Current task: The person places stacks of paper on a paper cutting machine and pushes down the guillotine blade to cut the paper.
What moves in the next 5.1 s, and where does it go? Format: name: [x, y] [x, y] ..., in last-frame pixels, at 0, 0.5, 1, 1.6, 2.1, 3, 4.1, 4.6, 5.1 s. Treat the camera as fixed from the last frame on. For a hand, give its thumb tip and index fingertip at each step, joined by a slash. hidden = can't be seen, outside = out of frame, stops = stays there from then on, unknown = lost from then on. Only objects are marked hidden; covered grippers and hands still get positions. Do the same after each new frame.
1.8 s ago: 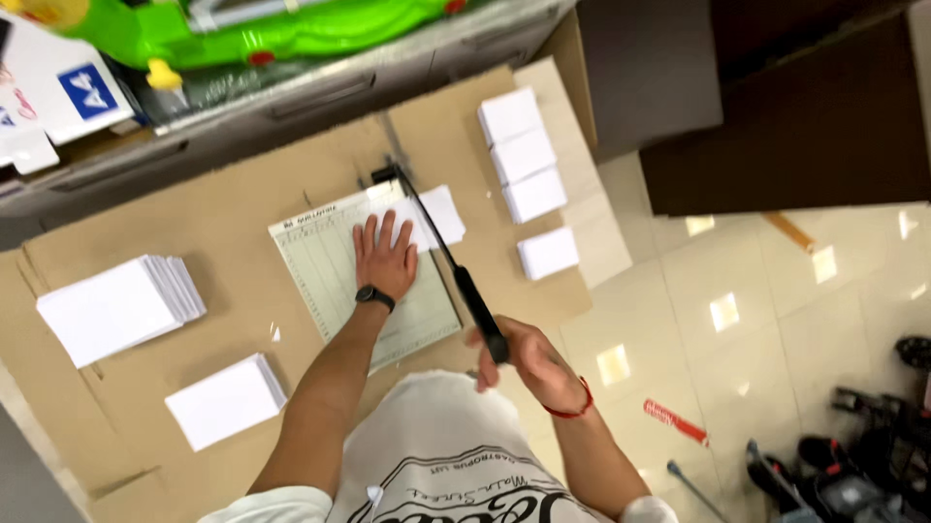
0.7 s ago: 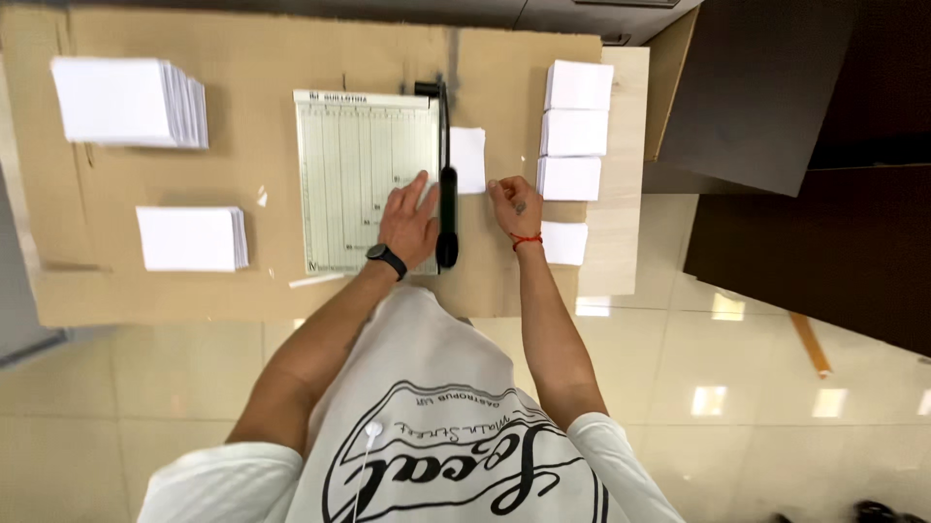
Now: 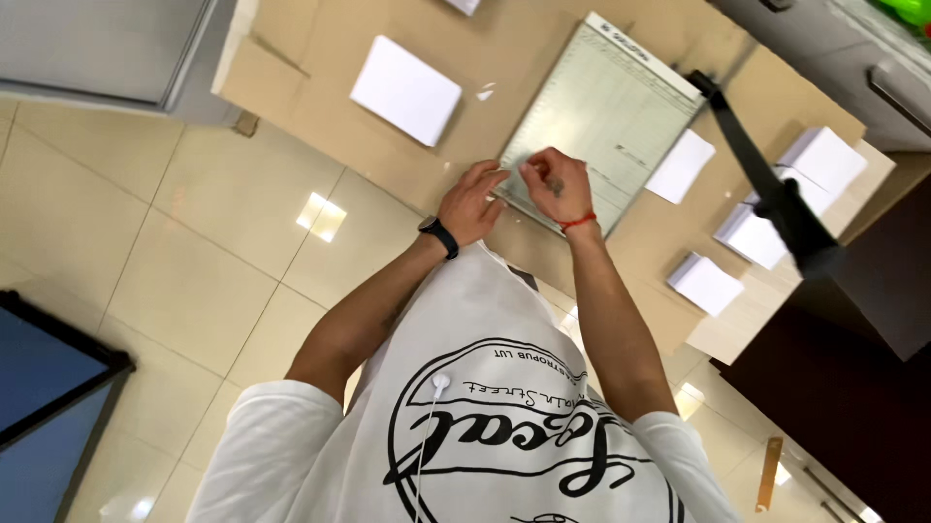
thin bunch of white paper sheets: hidden [390, 76] [389, 68] [386, 67] [385, 69] [383, 72] [514, 137] [601, 192] [675, 161]
left hand: [502, 200]/[510, 172] [379, 161]/[378, 142] [356, 116]/[344, 78] [344, 113]/[327, 81] [335, 94]/[335, 72] [325, 96]/[328, 82] [473, 131]/[470, 135] [558, 192]/[555, 192] [642, 159]/[661, 141]
right hand: [522, 167]/[529, 164] [399, 130]/[400, 113] [404, 121]/[405, 102] [397, 121]/[402, 95] [394, 123]/[401, 96] [399, 122]/[406, 97] [533, 178]/[534, 175] [621, 222]/[619, 221] [699, 192]/[692, 188]

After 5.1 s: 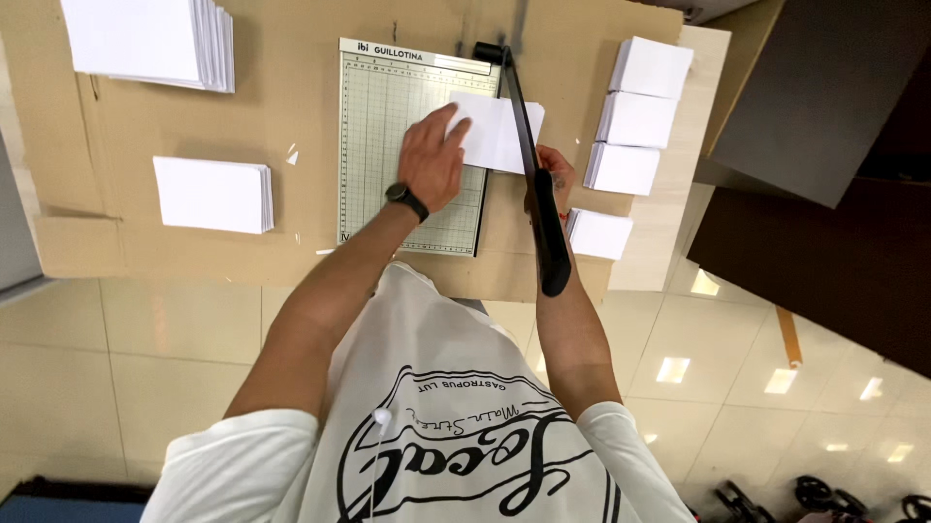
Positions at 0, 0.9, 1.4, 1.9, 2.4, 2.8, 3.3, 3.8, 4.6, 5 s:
black guillotine blade arm: [535, 174] [535, 174] [535, 174] [535, 174] [535, 174] [535, 174] [494, 200] [512, 220] [519, 153] [519, 153]
left hand: [459, 147]/[469, 121] [477, 146]/[489, 116] [477, 147]/[489, 117] [477, 145]/[489, 117] [481, 140]/[493, 115] [479, 138]/[493, 114] [485, 141]/[496, 116] [487, 141]/[497, 114] [488, 154]/[507, 122] [504, 141]/[525, 98]
right hand: [536, 149]/[532, 145] [539, 138]/[536, 141] [539, 140]/[537, 142] [539, 141]/[535, 144] [539, 207]/[524, 201] [596, 231]/[576, 206] [474, 287]/[484, 315] [553, 292]/[485, 305] [506, 144]/[508, 144] [532, 200]/[530, 209]

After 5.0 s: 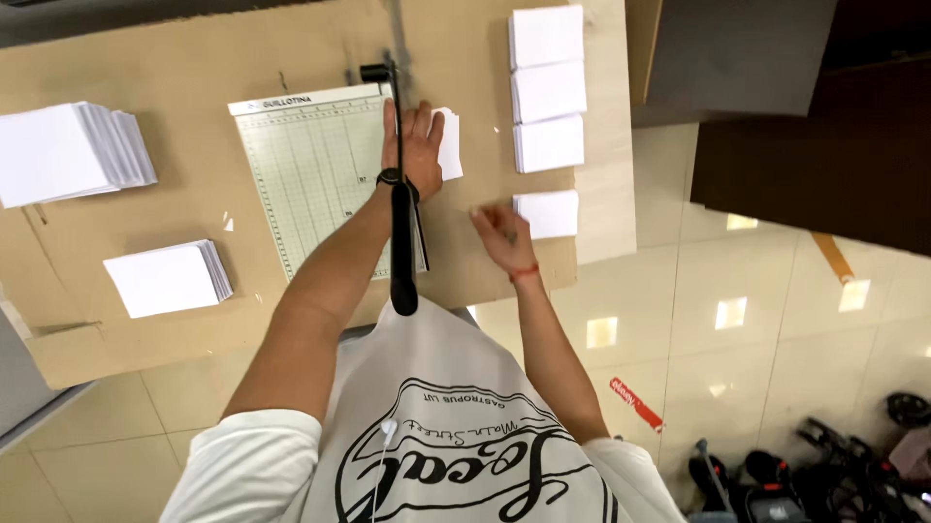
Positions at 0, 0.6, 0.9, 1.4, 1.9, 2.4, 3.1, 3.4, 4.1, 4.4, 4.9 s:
small bunch of white paper cards: [445, 145] [511, 296] [497, 293] [369, 253] [361, 248] [363, 252] [500, 235] [531, 216] [545, 215] [540, 211] [538, 211]
left hand: [434, 162]/[441, 116] [492, 299]/[506, 271] [477, 290]/[478, 259] [345, 254]/[353, 242] [342, 251]/[348, 235] [346, 257]/[355, 243] [479, 241]/[475, 236] [511, 227]/[500, 207] [533, 253]/[543, 188] [522, 243]/[529, 182] [519, 237]/[526, 190]
right hand: [476, 212]/[478, 220] [505, 306]/[504, 307] [500, 306]/[502, 306] [390, 255]/[382, 240] [374, 254]/[363, 244] [380, 247]/[372, 239] [520, 236]/[526, 228] [553, 219]/[558, 209] [553, 241]/[582, 211] [553, 251]/[549, 188] [552, 243]/[545, 188]

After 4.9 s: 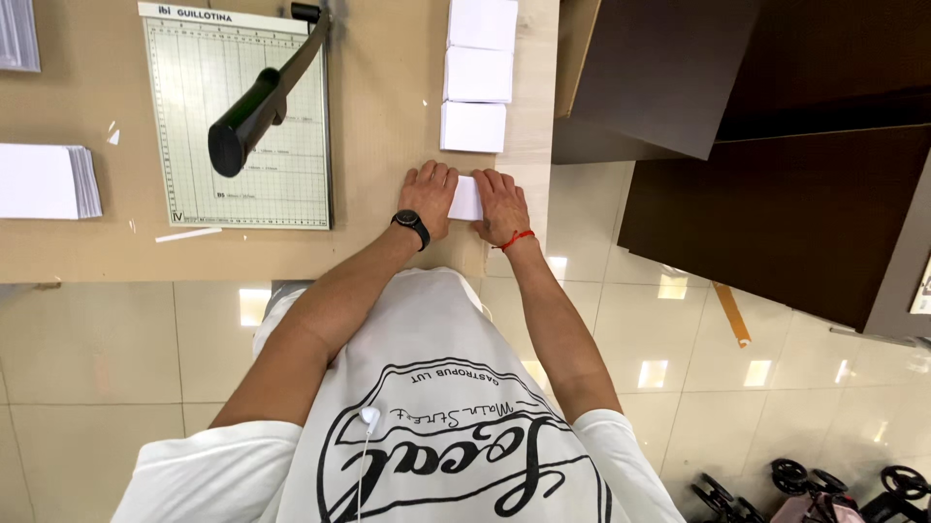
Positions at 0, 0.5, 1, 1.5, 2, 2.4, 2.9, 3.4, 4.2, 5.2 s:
thin bunch of white paper sheets: hidden hidden hidden hidden hidden [18, 185] outside outside [54, 176] [259, 188]
left hand: [442, 218]/[454, 171] [446, 223]/[461, 167] [410, 233]/[411, 190] [332, 216]/[289, 181] [5, 224]/outside outside outside outside outside [222, 180]/[235, 181]
right hand: [473, 230]/[473, 172] [475, 237]/[480, 170] [478, 244]/[484, 235] [299, 190]/[265, 196] [84, 208]/[91, 196] [78, 236]/[50, 211] [37, 219]/[33, 209] [26, 213]/[31, 211] [79, 201]/[101, 190] [281, 188]/[280, 178]

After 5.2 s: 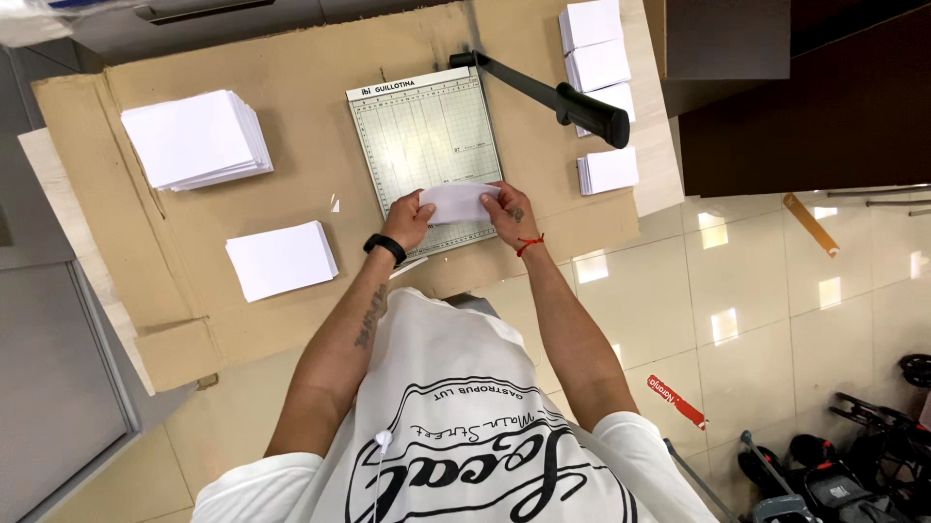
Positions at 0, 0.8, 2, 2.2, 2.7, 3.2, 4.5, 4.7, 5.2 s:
black guillotine blade arm: [556, 102] [556, 102] [556, 102] [556, 102] [556, 102] [556, 102] [548, 165] [575, 73] [542, 89]
thin bunch of white paper sheets: [460, 203] [465, 228] [494, 111] [495, 110] [495, 112] [492, 113] [500, 117] [499, 120] [502, 125]
left hand: [430, 206]/[436, 204] [439, 228]/[439, 230] [479, 132]/[478, 103] [480, 131]/[479, 102] [482, 130]/[480, 101] [484, 126]/[483, 100] [497, 127]/[496, 99] [496, 129]/[494, 103] [511, 142]/[507, 117]
right hand: [483, 195]/[479, 187] [493, 215]/[499, 201] [521, 117]/[524, 133] [522, 115]/[524, 125] [523, 117]/[526, 127] [617, 82]/[582, 78] [569, 198]/[551, 229] [621, 128]/[563, 135] [508, 132]/[508, 139]

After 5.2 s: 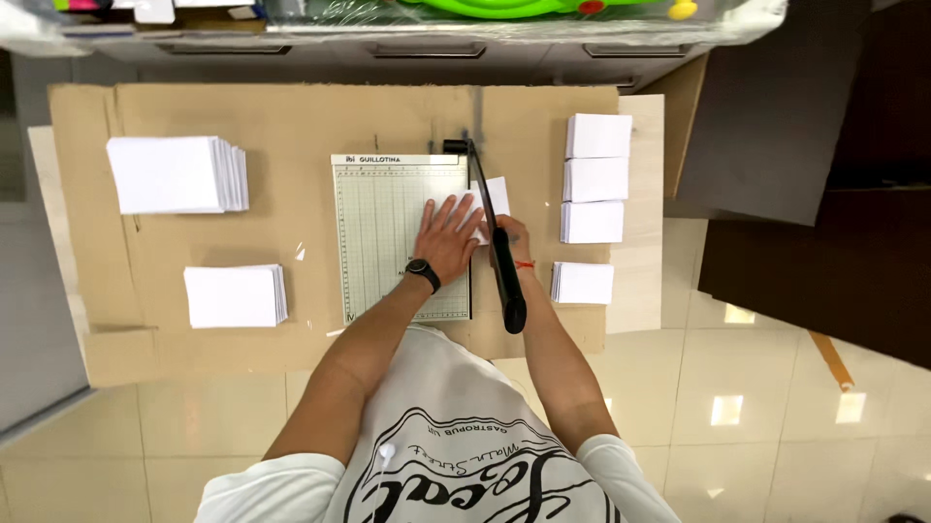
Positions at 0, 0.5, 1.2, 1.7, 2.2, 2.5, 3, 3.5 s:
left hand: [480, 236]/[483, 209] [440, 265]/[434, 232] [311, 337]/[303, 314] [193, 351]/[159, 334] [186, 336]/[165, 311] [178, 334]/[159, 312] [171, 335]/[155, 319] [195, 305]/[197, 304]
right hand: [486, 220]/[485, 226] [502, 240]/[506, 241] [259, 323]/[263, 314] [246, 323]/[230, 301] [238, 319]/[234, 303] [237, 317]/[226, 300] [235, 321]/[232, 304] [215, 334]/[211, 312]

